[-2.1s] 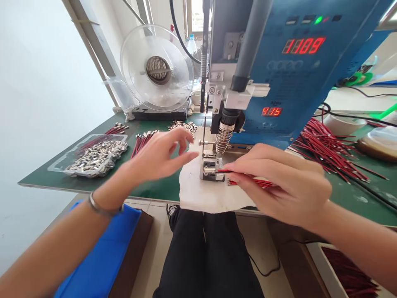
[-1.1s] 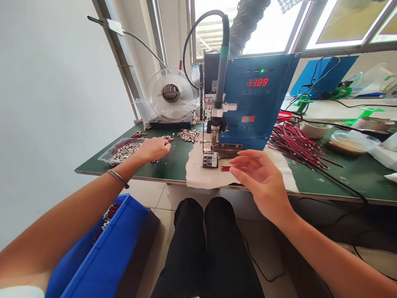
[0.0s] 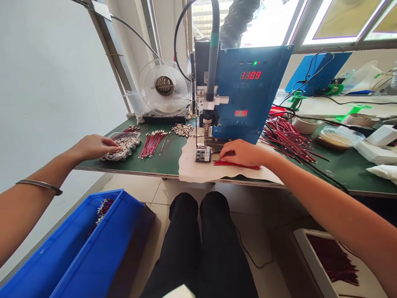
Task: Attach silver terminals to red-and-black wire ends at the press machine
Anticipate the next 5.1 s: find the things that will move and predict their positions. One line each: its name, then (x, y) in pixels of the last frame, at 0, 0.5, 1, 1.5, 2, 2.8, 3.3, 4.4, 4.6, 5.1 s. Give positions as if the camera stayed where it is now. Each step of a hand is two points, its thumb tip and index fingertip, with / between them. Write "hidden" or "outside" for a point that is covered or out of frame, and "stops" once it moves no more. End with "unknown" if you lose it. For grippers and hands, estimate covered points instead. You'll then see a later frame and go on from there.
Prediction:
red-and-black wire: (236, 163) (231, 159) (225, 153) (225, 147) stops
silver terminal: hidden hidden hidden (192, 157) (194, 155) (197, 151) (199, 150) (202, 148) stops
left hand: (129, 147)/(117, 151) (157, 147)/(154, 151) (190, 158)/(189, 162) (189, 158)/(188, 159) (182, 149)/(181, 150) (194, 154)/(201, 157) (197, 153)/(198, 155) (198, 152)/(195, 154) stops
right hand: (220, 159)/(219, 164) (223, 162)/(223, 164) (221, 158)/(223, 162) (216, 153)/(217, 157) (217, 147)/(217, 152) stops

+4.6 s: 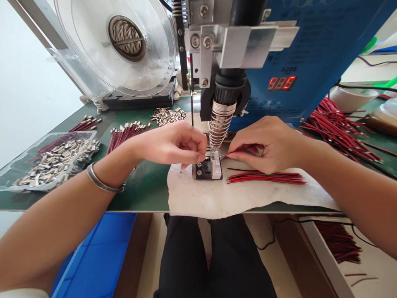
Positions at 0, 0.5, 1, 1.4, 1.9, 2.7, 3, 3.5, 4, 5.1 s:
left hand: (201, 165)/(193, 169) (200, 164)/(192, 165) (200, 161)/(192, 164) (202, 161)/(198, 164) (202, 161)/(194, 163) (200, 162)/(199, 164) stops
right hand: (229, 153)/(232, 161) (230, 153)/(230, 162) (229, 152)/(231, 161) (228, 153)/(225, 162) stops

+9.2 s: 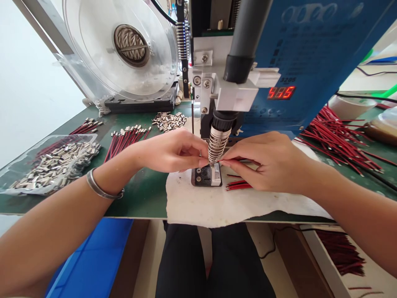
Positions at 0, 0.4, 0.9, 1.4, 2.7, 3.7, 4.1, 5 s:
left hand: (203, 165)/(199, 172) (203, 165)/(199, 172) (202, 164)/(198, 171) (206, 170)/(193, 176) (207, 170)/(175, 173) (203, 167)/(171, 169) (205, 163)/(173, 148) (208, 169)/(176, 152)
right hand: (224, 159)/(224, 168) (225, 158)/(224, 169) (226, 158)/(225, 169) (224, 161)/(224, 171) (226, 162)/(228, 177) (229, 160)/(227, 174) stops

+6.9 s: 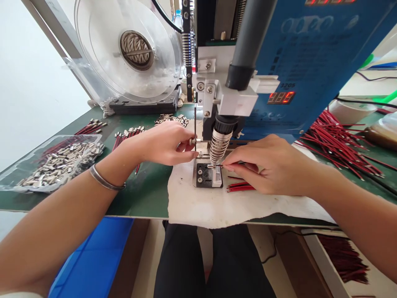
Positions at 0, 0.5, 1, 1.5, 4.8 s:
right hand: (228, 163)/(226, 173) (228, 163)/(226, 173) (228, 163)/(226, 173) (228, 163)/(227, 175) (250, 217)/(243, 217)

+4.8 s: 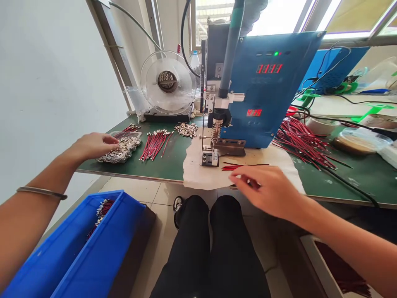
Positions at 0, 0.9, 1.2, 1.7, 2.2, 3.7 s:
red-and-black wire: hidden (233, 162) (235, 151) (235, 147) (234, 147) (234, 150)
silver terminal: hidden hidden (171, 144) hidden hidden (211, 149)
right hand: (231, 176)/(229, 181) (231, 160)/(230, 166) (232, 152)/(234, 157) (226, 150)/(230, 158) (222, 151)/(224, 159) (222, 150)/(221, 158)

